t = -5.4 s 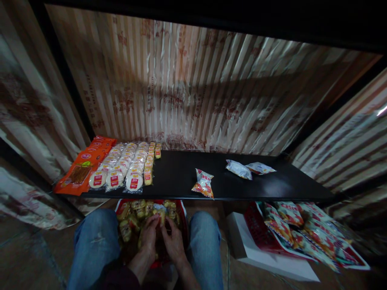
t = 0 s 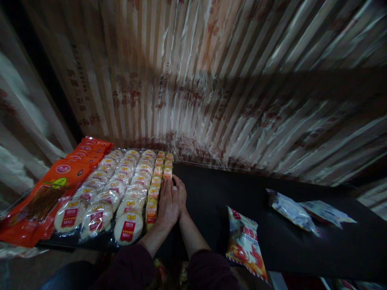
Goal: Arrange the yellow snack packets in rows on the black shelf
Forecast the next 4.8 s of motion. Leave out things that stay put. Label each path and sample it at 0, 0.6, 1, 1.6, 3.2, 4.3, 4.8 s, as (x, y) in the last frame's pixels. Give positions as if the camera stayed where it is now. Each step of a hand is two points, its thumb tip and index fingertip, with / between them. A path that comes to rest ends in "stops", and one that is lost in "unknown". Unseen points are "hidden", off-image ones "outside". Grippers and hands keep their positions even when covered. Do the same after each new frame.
left hand: (174, 188)/(171, 180) (177, 203)/(174, 193) (175, 255)/(177, 234) outside/(152, 283) (138, 279)/(136, 257) (138, 285)/(140, 264) outside
right hand: (172, 184)/(170, 176) (177, 198)/(176, 187) (177, 242)/(169, 225) outside/(148, 279) outside/(171, 273) outside/(175, 267) outside/(176, 274)

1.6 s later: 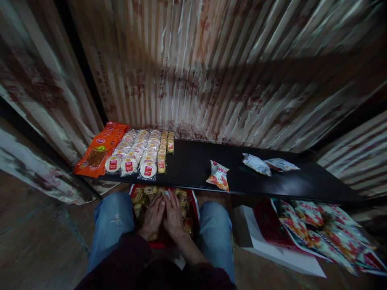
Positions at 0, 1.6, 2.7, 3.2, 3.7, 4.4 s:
left hand: (162, 203)/(165, 196) (157, 199)/(154, 192) (158, 199)/(157, 193) (172, 215)/(174, 204) (168, 214)/(168, 205) (171, 214)/(171, 205)
right hand: (168, 210)/(163, 194) (174, 204)/(176, 199) (177, 205)/(178, 196) (179, 202)/(179, 197) (178, 204)/(178, 200) (176, 208)/(178, 199)

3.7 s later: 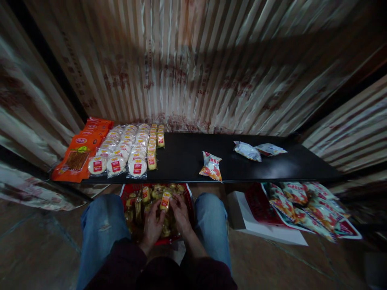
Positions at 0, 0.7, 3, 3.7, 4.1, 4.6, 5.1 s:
small yellow snack packet with red label: (165, 201) (168, 200) (164, 198) (169, 198) (167, 198) (169, 197) (169, 189)
left hand: (163, 210)/(162, 201) (165, 211)/(166, 201) (166, 205)/(164, 200) (168, 210)/(166, 200) (165, 211)/(165, 199) (166, 210)/(166, 198) (165, 201)/(165, 190)
right hand: (172, 199)/(172, 195) (171, 203)/(172, 194) (171, 202)/(170, 197) (172, 203)/(171, 197) (171, 203)/(171, 196) (174, 201)/(173, 193) (172, 197)/(174, 186)

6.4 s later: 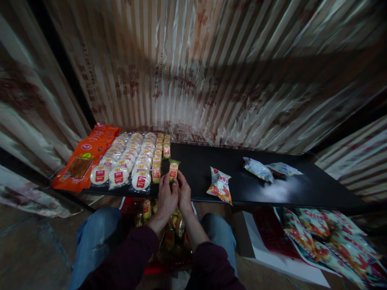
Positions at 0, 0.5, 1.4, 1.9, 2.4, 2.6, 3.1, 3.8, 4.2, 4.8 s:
small yellow snack packet with red label: (174, 171) (171, 160) (169, 155) (167, 155) (167, 156) (168, 155) (168, 155) (167, 158) stops
left hand: (173, 183)/(171, 173) (173, 170)/(173, 164) (175, 166)/(172, 158) (173, 165)/(172, 160) (175, 166)/(173, 162) (174, 165)/(172, 160) (173, 165)/(169, 159) (177, 174)/(174, 168) stops
right hand: (175, 180)/(175, 170) (174, 170)/(173, 162) (172, 165)/(170, 158) (170, 166)/(167, 159) (172, 165)/(172, 157) (172, 163)/(172, 155) (170, 163)/(170, 154) (175, 171)/(173, 162) stops

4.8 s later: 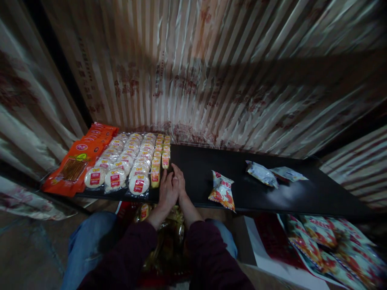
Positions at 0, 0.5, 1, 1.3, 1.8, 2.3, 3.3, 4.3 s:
left hand: (175, 178)/(173, 172) (178, 179)/(174, 169) (176, 172)/(174, 164) (174, 170)/(171, 163) (175, 171)/(173, 165) (175, 176)/(174, 170) (176, 175)/(174, 169) (166, 236)/(168, 220)
right hand: (174, 175)/(170, 165) (175, 177)/(173, 166) (171, 172)/(170, 163) (173, 169)/(172, 158) (173, 169)/(172, 158) (173, 168)/(171, 160) (174, 170)/(173, 160) (169, 220)/(162, 205)

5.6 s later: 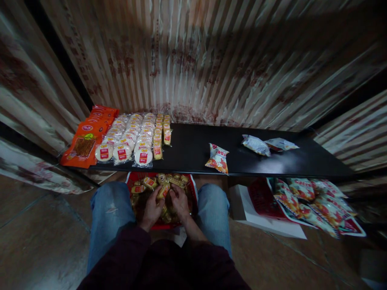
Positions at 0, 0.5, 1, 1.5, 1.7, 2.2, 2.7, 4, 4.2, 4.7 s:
left hand: (163, 198)/(162, 186) (157, 190)/(159, 185) (162, 194)/(161, 185) (160, 192)/(160, 184) (161, 192)/(160, 186) (160, 190)/(163, 187) (159, 191)/(163, 189) (166, 195)/(161, 186) (167, 197)/(161, 186) (170, 198)/(165, 185)

